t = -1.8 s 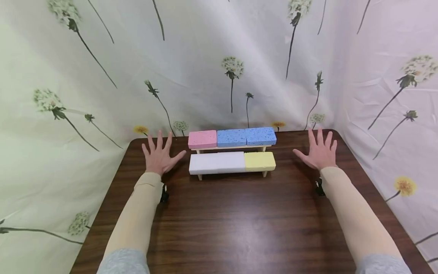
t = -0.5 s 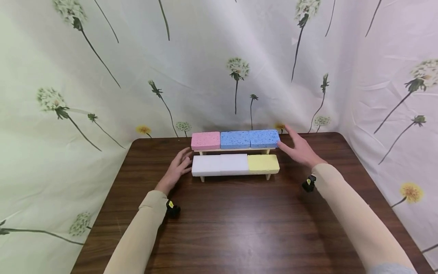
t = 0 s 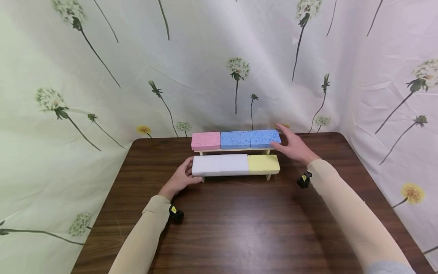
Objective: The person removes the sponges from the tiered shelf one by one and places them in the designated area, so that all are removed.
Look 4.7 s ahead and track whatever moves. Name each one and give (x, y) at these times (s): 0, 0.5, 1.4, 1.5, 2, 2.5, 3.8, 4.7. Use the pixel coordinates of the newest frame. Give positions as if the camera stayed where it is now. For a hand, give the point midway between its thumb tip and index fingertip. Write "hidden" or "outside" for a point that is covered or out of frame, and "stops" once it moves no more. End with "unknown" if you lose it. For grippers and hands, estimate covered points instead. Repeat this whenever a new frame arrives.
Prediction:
blue sponge: (265, 139) (265, 138) (273, 138) (275, 137) (284, 138) (292, 138) (288, 154) (285, 153)
right hand: (264, 134) (263, 137) (271, 137) (273, 137) (282, 137) (290, 138) (285, 152) (284, 153)

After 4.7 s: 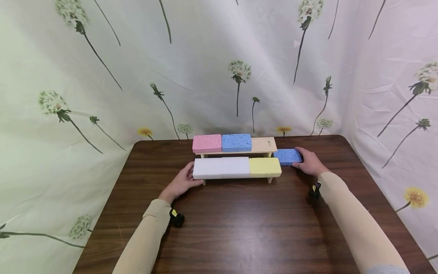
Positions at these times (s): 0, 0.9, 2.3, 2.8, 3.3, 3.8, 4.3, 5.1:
right hand: (285, 155) (287, 153) (259, 137) (246, 138) (240, 140) (238, 140) (236, 140) (240, 140)

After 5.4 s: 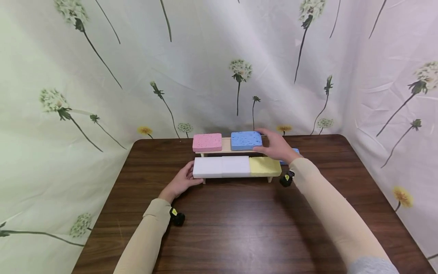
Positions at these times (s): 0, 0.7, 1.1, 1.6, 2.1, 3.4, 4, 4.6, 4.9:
blue sponge: (246, 140) (260, 140) (265, 139) (272, 140) (280, 139) (300, 143) (308, 147) (314, 151) (316, 153)
right hand: (246, 139) (259, 138) (264, 139) (272, 138) (280, 138) (300, 142) (308, 146) (314, 149) (316, 151)

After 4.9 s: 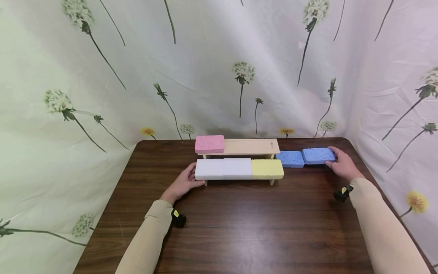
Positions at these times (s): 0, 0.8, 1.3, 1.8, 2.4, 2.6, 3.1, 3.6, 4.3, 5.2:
right hand: (319, 154) (319, 159) (317, 159) (316, 158) (317, 158) (316, 158) (310, 152) (295, 145) (272, 140) (240, 142)

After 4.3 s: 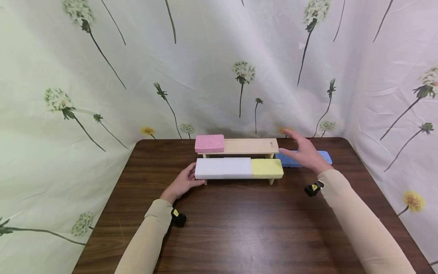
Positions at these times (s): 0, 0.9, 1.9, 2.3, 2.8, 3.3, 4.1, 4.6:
pink sponge: (209, 143) (209, 143) (209, 143) (209, 143) (210, 143) (210, 143) (219, 143) (228, 143)
right hand: (272, 140) (240, 142) (218, 143) (214, 142) (210, 142) (210, 142) (218, 143) (228, 143)

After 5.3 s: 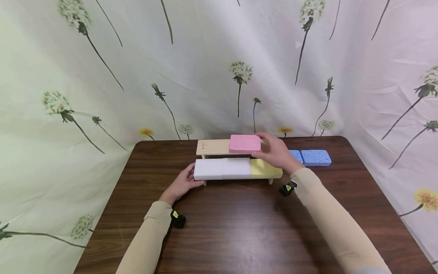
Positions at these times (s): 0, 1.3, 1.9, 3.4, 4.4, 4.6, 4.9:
pink sponge: (245, 144) (275, 146) (286, 152) (300, 169) (295, 177) stops
right hand: (245, 144) (275, 147) (287, 153) (300, 169) (294, 176) stops

